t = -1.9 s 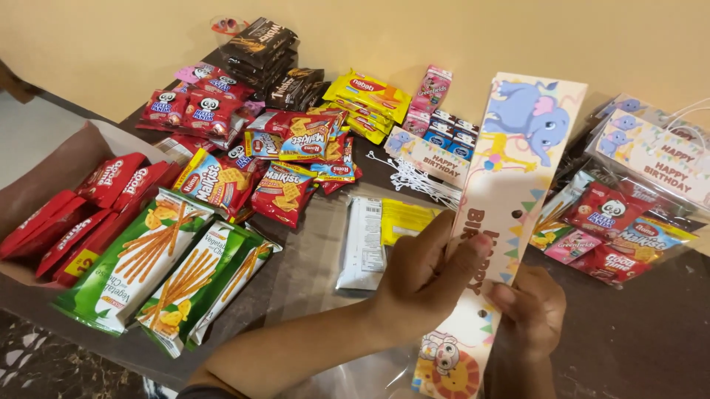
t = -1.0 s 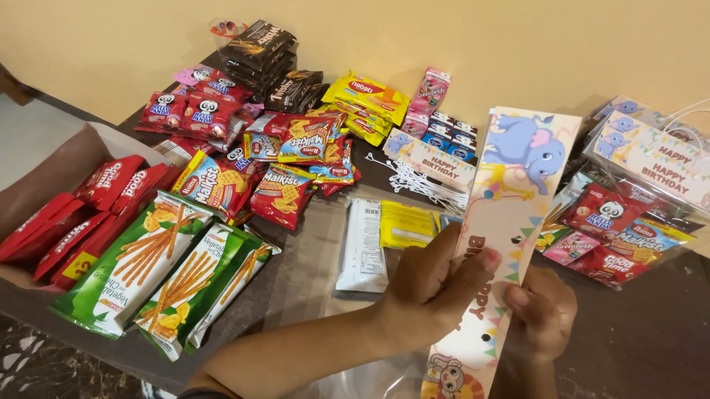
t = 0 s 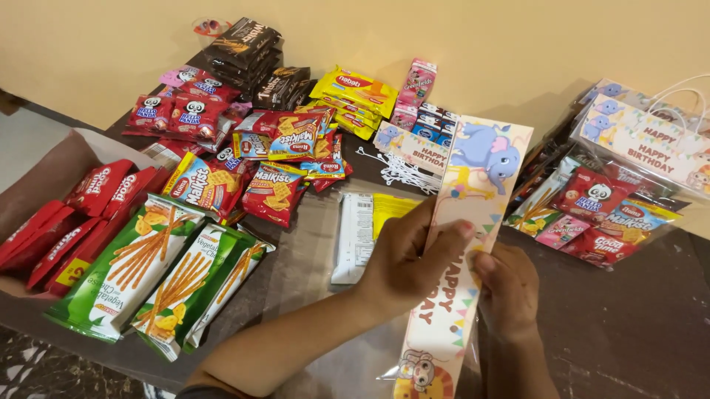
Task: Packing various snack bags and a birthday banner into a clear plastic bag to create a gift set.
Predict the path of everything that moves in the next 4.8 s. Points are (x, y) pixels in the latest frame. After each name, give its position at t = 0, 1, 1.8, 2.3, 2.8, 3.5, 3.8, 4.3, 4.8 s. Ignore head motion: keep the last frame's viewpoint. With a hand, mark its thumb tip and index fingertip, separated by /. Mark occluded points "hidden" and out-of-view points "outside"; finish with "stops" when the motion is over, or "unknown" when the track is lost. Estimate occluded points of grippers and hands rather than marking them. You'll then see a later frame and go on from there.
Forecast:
Happy Birthday header card: (458, 266) (456, 302) (467, 309) (475, 310) (474, 312) (450, 330) (455, 340) (456, 352) (452, 362)
left hand: (464, 228)/(465, 235) (471, 231)/(463, 245) (488, 255)/(485, 256) (493, 262)/(482, 271) (497, 264)/(467, 277) (482, 247)/(476, 254) (489, 264)/(496, 254) (500, 293)/(497, 279) (507, 315)/(516, 304)
right hand: (480, 260)/(493, 288) (493, 265)/(501, 291) (515, 261)/(538, 292) (525, 264)/(546, 294) (532, 262)/(546, 287) (496, 281)/(502, 293) (510, 295)/(520, 311) (520, 315)/(532, 329) (525, 329)/(529, 338)

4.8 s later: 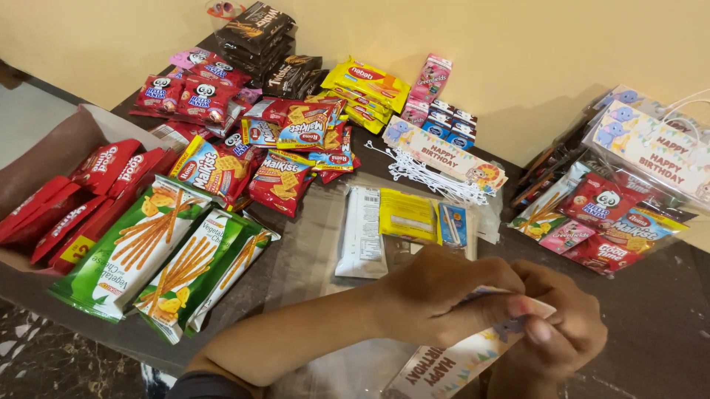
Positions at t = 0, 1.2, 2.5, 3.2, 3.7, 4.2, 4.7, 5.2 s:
Happy Birthday header card: (457, 357) (507, 336) (516, 336) (518, 326) (509, 303) (449, 307) (440, 299) (429, 280)
left hand: (517, 313)/(526, 302) (517, 330)/(519, 333) (523, 345)/(490, 331) (523, 335)/(484, 321) (506, 302)/(505, 296) (491, 260)/(493, 258) (477, 237)/(469, 237) (446, 194)/(443, 195)
right hand: (533, 328)/(535, 337) (547, 337)/(532, 324) (544, 331)/(539, 322) (536, 323)/(534, 314) (515, 301)/(527, 291) (493, 272)/(500, 258) (481, 258)/(490, 244) (458, 245)/(466, 239)

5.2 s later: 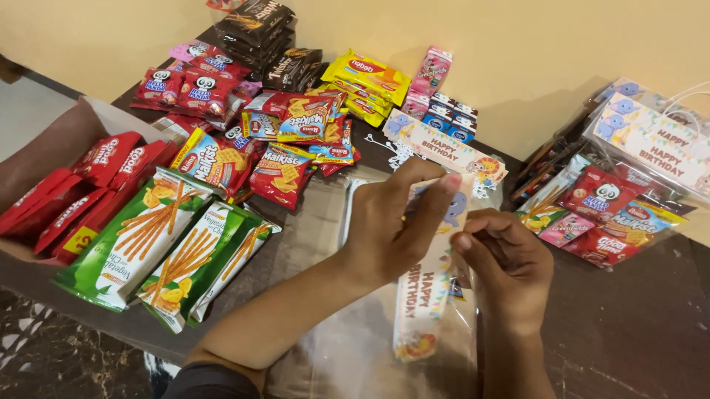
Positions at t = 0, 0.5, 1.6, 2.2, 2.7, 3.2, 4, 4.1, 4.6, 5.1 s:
Happy Birthday header card: (430, 272) (424, 237) (342, 171) (401, 126) (370, 110) (371, 112) (348, 89) (347, 87) (364, 100) (366, 96)
white cord handle: hidden hidden hidden hidden hidden hidden (518, 167) (525, 168) (492, 166) (507, 141)
left hand: (448, 185)/(445, 187) (464, 182)/(451, 194) (294, 67)/(302, 70) (416, 143)/(403, 121) (400, 130)/(393, 113) (391, 121)/(383, 108) (369, 102)/(358, 91) (368, 103)/(357, 89) (389, 118)/(381, 105) (399, 123)/(391, 106)
right hand: (459, 238)/(467, 231) (456, 228)/(493, 212) (446, 258)/(481, 235) (504, 210)/(520, 198) (483, 190)/(476, 176) (495, 188)/(491, 186) (543, 168)/(561, 163) (553, 166)/(566, 164) (501, 165)/(514, 160) (557, 158)/(567, 162)

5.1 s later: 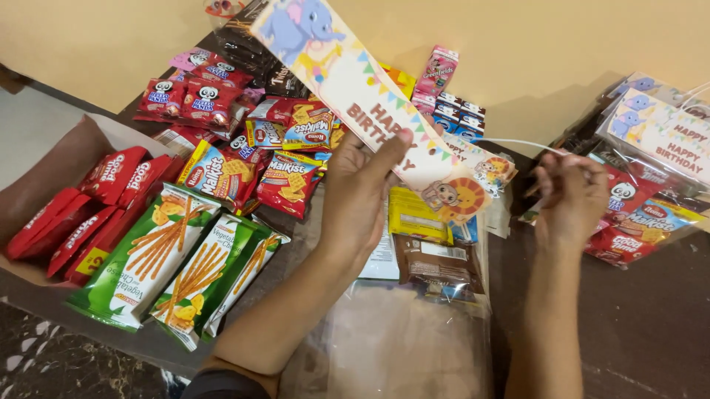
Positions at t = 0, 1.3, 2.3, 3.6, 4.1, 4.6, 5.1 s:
Happy Birthday header card: (372, 109) (510, 213) (513, 222) (546, 272) (546, 285) (536, 259) (450, 184)
white cord handle: (516, 142) (532, 275) (501, 275) hidden hidden (471, 286) (505, 221)
left hand: (406, 135)/(397, 117) (498, 238)/(497, 231) (494, 249)/(467, 258) (503, 276)/(536, 258) (502, 280)/(538, 267) (499, 265)/(526, 256) (453, 193)/(449, 191)
right hand: (569, 159)/(579, 162) (540, 239)/(565, 227) (540, 253)/(553, 252) (540, 285)/(639, 250) (539, 285)/(627, 279) (531, 276)/(635, 236) (531, 250)/(527, 228)

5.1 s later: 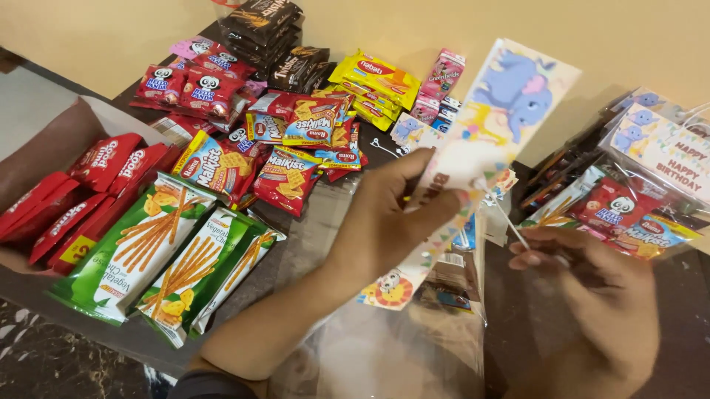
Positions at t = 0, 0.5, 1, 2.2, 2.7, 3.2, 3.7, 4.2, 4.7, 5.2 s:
Happy Birthday header card: (460, 186) (459, 181) (463, 222) (488, 180) (496, 180) (505, 184) (506, 183) (511, 182) (504, 182) (464, 159)
white cord handle: (513, 227) (518, 223) (546, 156) (585, 136) (583, 140) (588, 149) (592, 146) (594, 147) (598, 150) (558, 118)
left hand: (464, 196)/(459, 193) (472, 196)/(461, 191) (463, 206)/(432, 175) (492, 222)/(497, 193) (494, 222)/(499, 195) (497, 230)/(503, 206) (502, 233)/(508, 207) (500, 232)/(508, 209) (497, 227)/(504, 201) (488, 206)/(481, 195)
right hand: (534, 258)/(531, 236) (570, 231)/(563, 219) (577, 203)/(587, 199) (526, 230)/(541, 215) (521, 236)/(528, 216) (521, 236)/(530, 224) (522, 237)/(535, 225) (520, 237)/(538, 225) (516, 232)/(532, 217) (520, 227)/(534, 216)

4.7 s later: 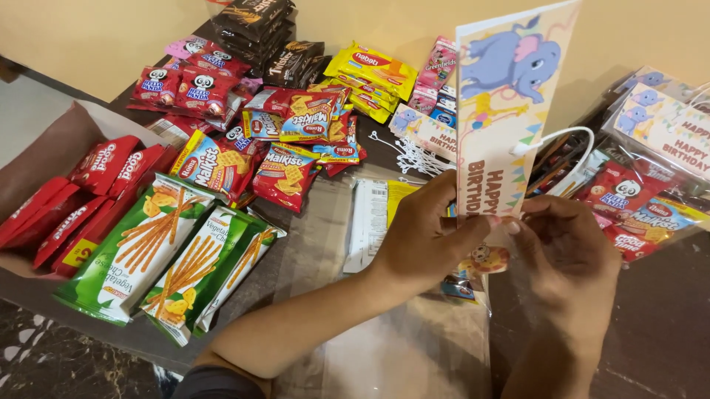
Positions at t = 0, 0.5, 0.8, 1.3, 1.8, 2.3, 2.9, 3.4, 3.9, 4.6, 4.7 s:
Happy Birthday header card: (496, 172) (454, 151) (469, 161) (487, 174) (498, 186) (495, 192) (486, 132) (684, 212) (689, 307) (519, 312) (521, 315)
white cord handle: (591, 135) (548, 104) (566, 123) (597, 141) (639, 171) (646, 201) (607, 61) hidden hidden (558, 324) (558, 325)
left hand: (489, 218)/(497, 192) (479, 197)/(473, 187) (492, 209)/(488, 192) (487, 219)/(487, 194) (496, 230)/(489, 177) (501, 231)/(488, 177) (484, 191)/(461, 143) (429, 161)/(424, 133) outside (313, 382)/(322, 352) (315, 388)/(323, 354)
right hand: (511, 223)/(527, 207) (514, 217)/(528, 206) (515, 218)/(515, 211) (505, 223)/(516, 229) (506, 231)/(517, 219) (510, 237)/(511, 211) (541, 211)/(556, 191) outside outside (504, 388)/(508, 380) outside/(489, 387)

